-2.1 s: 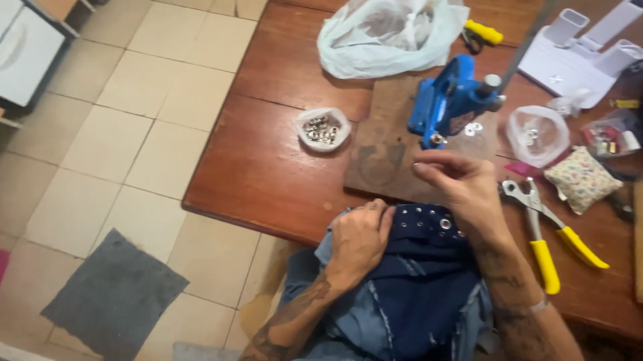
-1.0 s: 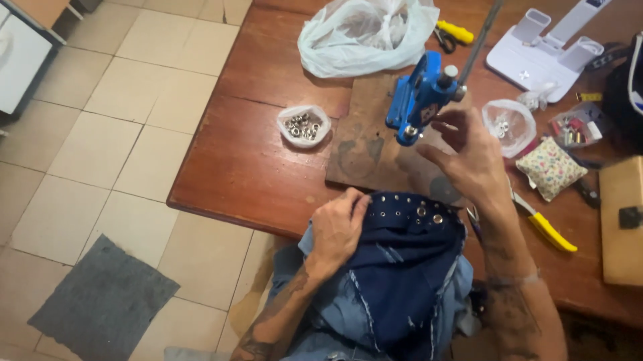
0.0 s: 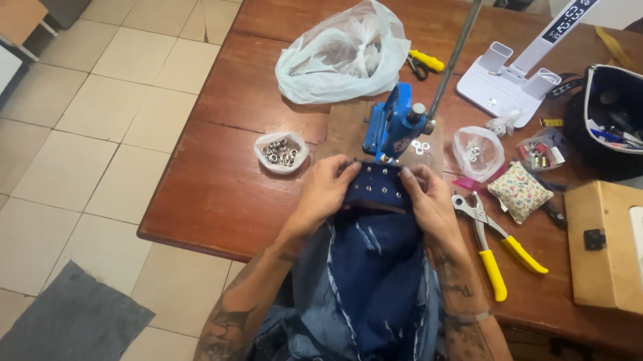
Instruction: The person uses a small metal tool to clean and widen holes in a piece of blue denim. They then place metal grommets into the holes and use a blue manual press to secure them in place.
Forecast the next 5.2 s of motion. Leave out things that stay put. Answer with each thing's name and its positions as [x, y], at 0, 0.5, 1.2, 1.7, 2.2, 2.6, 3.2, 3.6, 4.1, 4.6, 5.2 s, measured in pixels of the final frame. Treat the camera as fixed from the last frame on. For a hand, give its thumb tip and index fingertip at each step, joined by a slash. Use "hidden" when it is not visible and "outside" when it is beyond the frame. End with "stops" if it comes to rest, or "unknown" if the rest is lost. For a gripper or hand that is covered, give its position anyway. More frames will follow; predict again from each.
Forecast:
blue denim garment: [374, 261] [374, 245] [370, 247] [367, 252] [363, 261] [360, 262] [361, 262] [370, 258] stops
left hand: [358, 163]/[355, 173] [355, 135]/[353, 149] [377, 145]/[379, 125] [385, 160]/[391, 149] [391, 166]/[391, 150] stops
right hand: [403, 170]/[399, 175] [400, 148]/[399, 154] [395, 153]/[398, 153] [400, 152]/[405, 148] [399, 150]/[411, 145] [400, 150]/[411, 145] [401, 148]/[405, 146] [444, 137]/[444, 133] [435, 142]/[442, 142] [430, 138]/[429, 135] [402, 153]/[406, 150]

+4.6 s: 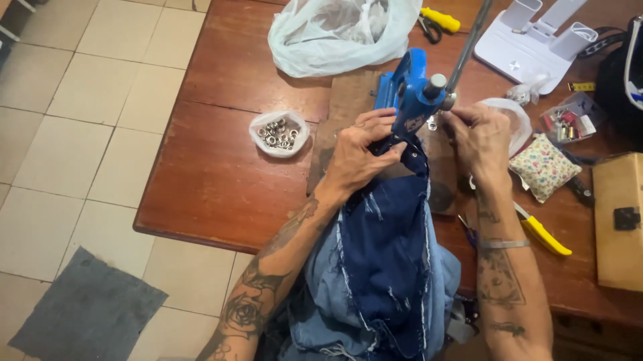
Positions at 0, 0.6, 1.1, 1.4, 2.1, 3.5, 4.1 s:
right hand: [444, 113]/[443, 109] [414, 134]/[419, 130] [428, 125]/[436, 122] [426, 121]/[426, 125] [426, 125]/[429, 115] [416, 130]/[422, 128] [404, 140]/[405, 133]

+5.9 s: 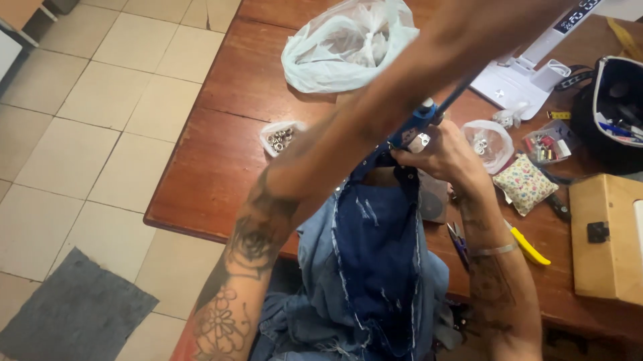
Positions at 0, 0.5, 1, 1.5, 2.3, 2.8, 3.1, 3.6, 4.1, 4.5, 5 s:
blue denim garment: [372, 256] [368, 240] [358, 232] [370, 256] [369, 251] [383, 311] [394, 313] [373, 288] [371, 290] [371, 288] [367, 285]
metal lever of the blue press: [457, 92] [443, 177] [436, 175] [482, 56] [461, 61] stops
left hand: outside/[605, 8] [500, 313]/[439, 281] [456, 303]/[419, 278] [495, 119]/[476, 129] [329, 160]/[331, 158] [342, 234]/[348, 228] [352, 227]/[359, 243] [360, 194]/[359, 196] [366, 202]/[356, 210] [360, 215]/[350, 217] [362, 205]/[352, 213]
right hand: [397, 154]/[398, 132] [400, 160]/[405, 138] [399, 160]/[412, 147] [407, 162]/[403, 164] [415, 143]/[404, 151] [450, 230]/[439, 239] [468, 239]/[476, 247] [438, 224]/[441, 222] [305, 158]/[302, 155] [287, 148]/[283, 145] [312, 158]/[307, 143]

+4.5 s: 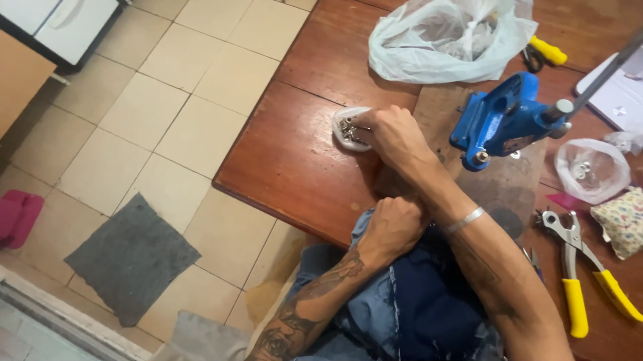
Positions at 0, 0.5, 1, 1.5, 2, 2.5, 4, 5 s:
blue denim garment: [422, 296] [420, 291] [437, 293] [442, 293] [440, 272] [435, 255] [430, 261] [439, 261]
metal grommet: hidden [388, 131] [482, 158] [481, 160] [481, 160] hidden hidden hidden
left hand: [424, 218]/[411, 217] [430, 208]/[416, 214] [434, 202]/[432, 202] [437, 200]/[434, 200] [433, 157]/[436, 166] [453, 146]/[442, 160] [486, 161]/[491, 139] [481, 165]/[485, 149]
right hand: [360, 134]/[356, 130] [390, 149]/[388, 133] [483, 162]/[501, 155] [478, 178]/[503, 156] [495, 190]/[487, 193] [500, 155]/[486, 170] [493, 153]/[494, 157] [549, 137]/[564, 134]

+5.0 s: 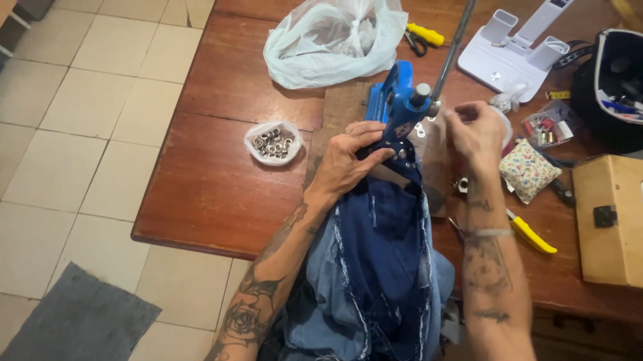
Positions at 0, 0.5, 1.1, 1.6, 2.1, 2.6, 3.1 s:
small clear bag of washers: [501, 127] [475, 125] [442, 121] [437, 111] stops
right hand: [446, 111]/[458, 105] [434, 119]/[442, 116] [417, 130]/[418, 124] [414, 134]/[412, 134] [400, 146]/[396, 142] [394, 147]/[394, 132] [397, 144]/[396, 133]

